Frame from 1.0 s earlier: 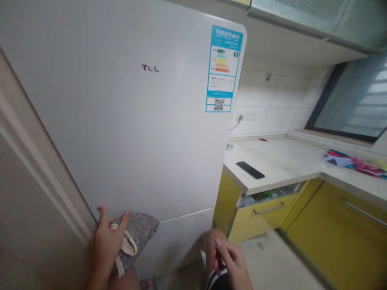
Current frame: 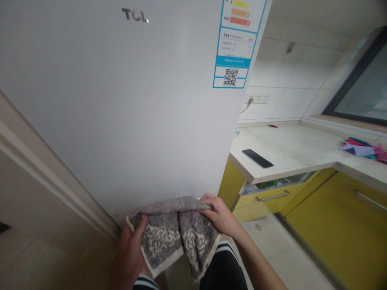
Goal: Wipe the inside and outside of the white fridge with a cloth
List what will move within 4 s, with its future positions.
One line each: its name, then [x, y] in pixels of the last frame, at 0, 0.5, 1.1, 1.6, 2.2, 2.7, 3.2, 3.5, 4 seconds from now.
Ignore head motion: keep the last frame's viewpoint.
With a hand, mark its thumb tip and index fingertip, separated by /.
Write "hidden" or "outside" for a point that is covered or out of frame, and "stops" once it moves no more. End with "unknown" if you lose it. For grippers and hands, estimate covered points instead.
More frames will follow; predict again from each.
grey patterned cloth: [174, 230] [179, 237] [169, 229] [158, 221] [165, 223] [166, 220] [172, 226] [173, 217] [176, 221]
right hand: [197, 208]/[197, 214] [220, 217]/[209, 194] [203, 213]/[189, 219] [185, 216]/[180, 207] [174, 216]/[165, 207] [171, 221]/[160, 218] [178, 217]/[172, 213] [176, 216]/[173, 213] [181, 216]/[173, 214]

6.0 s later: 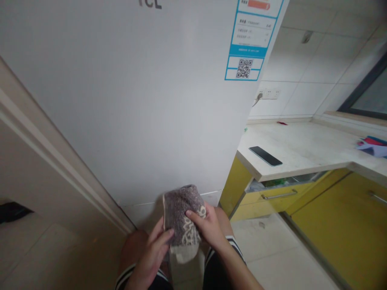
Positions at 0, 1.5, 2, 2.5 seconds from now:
grey patterned cloth: [183, 217] [201, 178] outside [166, 199]
right hand: [187, 212]/[186, 206] [206, 185]/[202, 187] [177, 12]/outside [165, 205]/[166, 205]

